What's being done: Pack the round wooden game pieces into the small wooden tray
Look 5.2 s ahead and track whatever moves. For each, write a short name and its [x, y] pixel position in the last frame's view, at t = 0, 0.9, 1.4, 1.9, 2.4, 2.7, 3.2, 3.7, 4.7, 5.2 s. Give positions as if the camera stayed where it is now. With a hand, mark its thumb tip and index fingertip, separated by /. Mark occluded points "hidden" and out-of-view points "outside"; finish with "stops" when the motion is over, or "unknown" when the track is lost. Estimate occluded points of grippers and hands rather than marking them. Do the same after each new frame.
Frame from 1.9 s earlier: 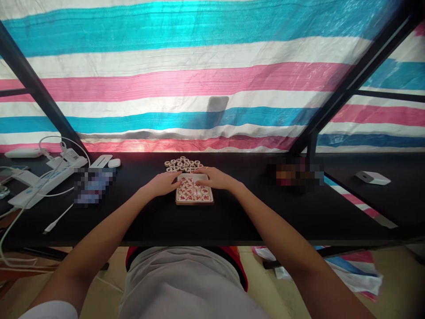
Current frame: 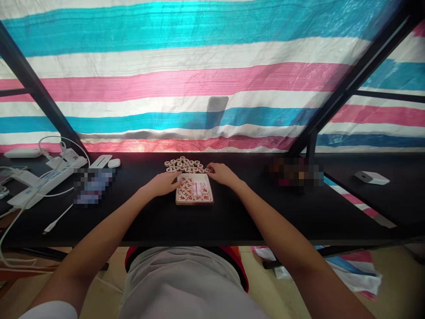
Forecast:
round wooden game piece: [190, 181] [190, 181] [190, 180] [193, 179] [194, 179] [197, 176] [214, 171] [208, 172] hidden hidden
right hand: [207, 173]/[206, 170] [196, 180]/[192, 178] [195, 183]/[189, 179] [195, 185]/[191, 180] [196, 185]/[193, 180] [197, 181]/[197, 176] [214, 174]/[216, 171] [209, 177]/[208, 175] [198, 177]/[196, 176] [197, 187]/[195, 180]

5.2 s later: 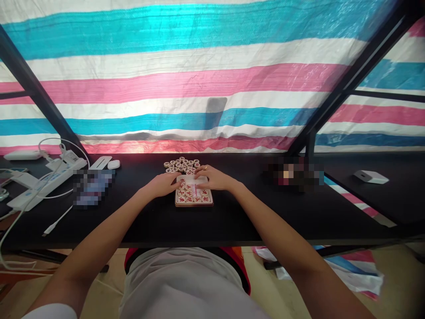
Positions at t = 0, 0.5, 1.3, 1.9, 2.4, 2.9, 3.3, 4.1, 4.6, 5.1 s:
round wooden game piece: [205, 191] [205, 191] [200, 185] [212, 170] [206, 171] [204, 170] hidden hidden hidden hidden
right hand: [197, 188]/[194, 181] [203, 195]/[195, 180] [200, 188]/[198, 184] [211, 172]/[213, 172] [207, 175]/[204, 171] [207, 174]/[201, 170] [209, 174]/[202, 173] [207, 176]/[196, 177] [203, 178]/[193, 176] [204, 177]/[194, 177]

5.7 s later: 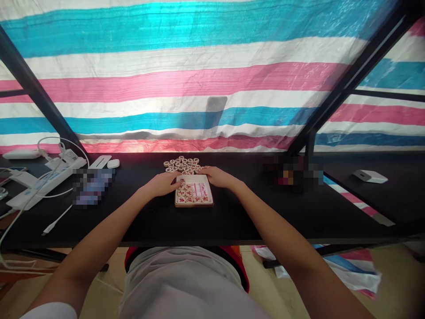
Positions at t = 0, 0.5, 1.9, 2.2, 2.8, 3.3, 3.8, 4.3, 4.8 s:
round wooden game piece: [182, 183] [182, 183] [182, 182] [174, 174] [168, 176] [171, 175] hidden hidden hidden
left hand: [182, 183]/[182, 176] [182, 182]/[182, 176] [187, 185]/[183, 183] [181, 177]/[179, 176] [171, 179]/[171, 178] [172, 177]/[173, 178] [172, 177]/[179, 175] [185, 185]/[186, 183] [188, 190]/[189, 186]

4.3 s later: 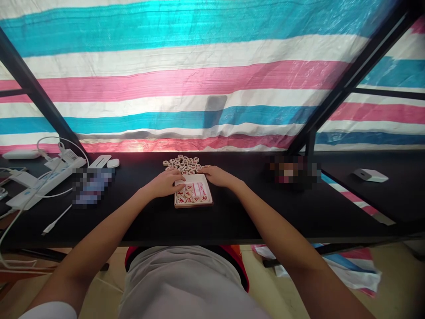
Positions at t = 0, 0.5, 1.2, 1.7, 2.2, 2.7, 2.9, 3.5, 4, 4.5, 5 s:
round wooden game piece: [189, 188] [189, 187] [188, 188] [187, 188] [187, 186] [186, 187] [185, 186] [186, 187] [173, 173] [168, 175] hidden
left hand: [185, 185]/[185, 183] [188, 190]/[189, 186] [189, 190]/[188, 189] [189, 191]/[185, 189] [188, 190]/[189, 187] [185, 190]/[189, 187] [187, 190]/[187, 188] [186, 194]/[189, 189] [175, 176]/[175, 173] [171, 177]/[169, 177] [178, 178]/[178, 178]

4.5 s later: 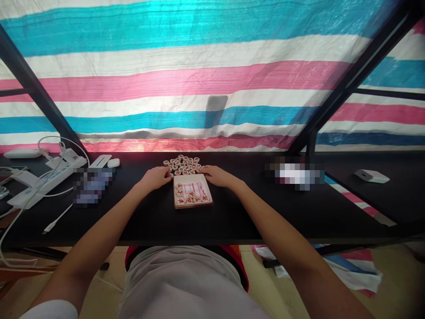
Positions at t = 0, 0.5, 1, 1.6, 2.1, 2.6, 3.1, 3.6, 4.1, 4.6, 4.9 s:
round wooden game piece: [179, 189] [179, 189] [178, 185] [172, 175] [166, 177] hidden hidden hidden hidden hidden hidden
round wooden game piece: hidden hidden hidden [179, 195] [179, 195] [179, 195] [179, 192] [179, 192] [179, 191] [178, 188] [167, 172]
left hand: [171, 177]/[169, 177] [178, 178]/[178, 178] [185, 190]/[179, 186] [178, 179]/[178, 177] [170, 182]/[170, 182] [176, 179]/[176, 180] [181, 198]/[181, 192] [183, 197]/[181, 194] [183, 198]/[180, 192] [183, 193]/[179, 190] [172, 178]/[170, 177]

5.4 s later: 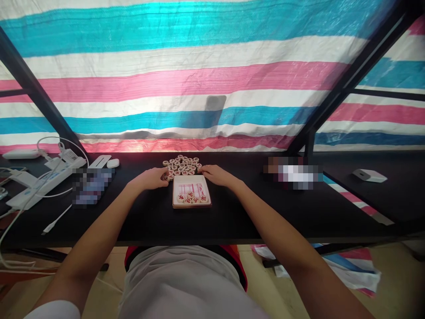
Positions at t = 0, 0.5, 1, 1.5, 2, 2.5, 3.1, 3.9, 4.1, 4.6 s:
round wooden game piece: [181, 199] [181, 199] [181, 199] [181, 199] [184, 194] [182, 190] [166, 170] [161, 172] [162, 172] hidden
left hand: [166, 183]/[166, 179] [170, 181]/[165, 177] [171, 176]/[166, 180] [179, 179]/[179, 177] [186, 201]/[186, 192] [183, 196]/[184, 191] [174, 175]/[170, 174] [164, 177]/[160, 177] [163, 176]/[161, 176] [170, 177]/[172, 179]

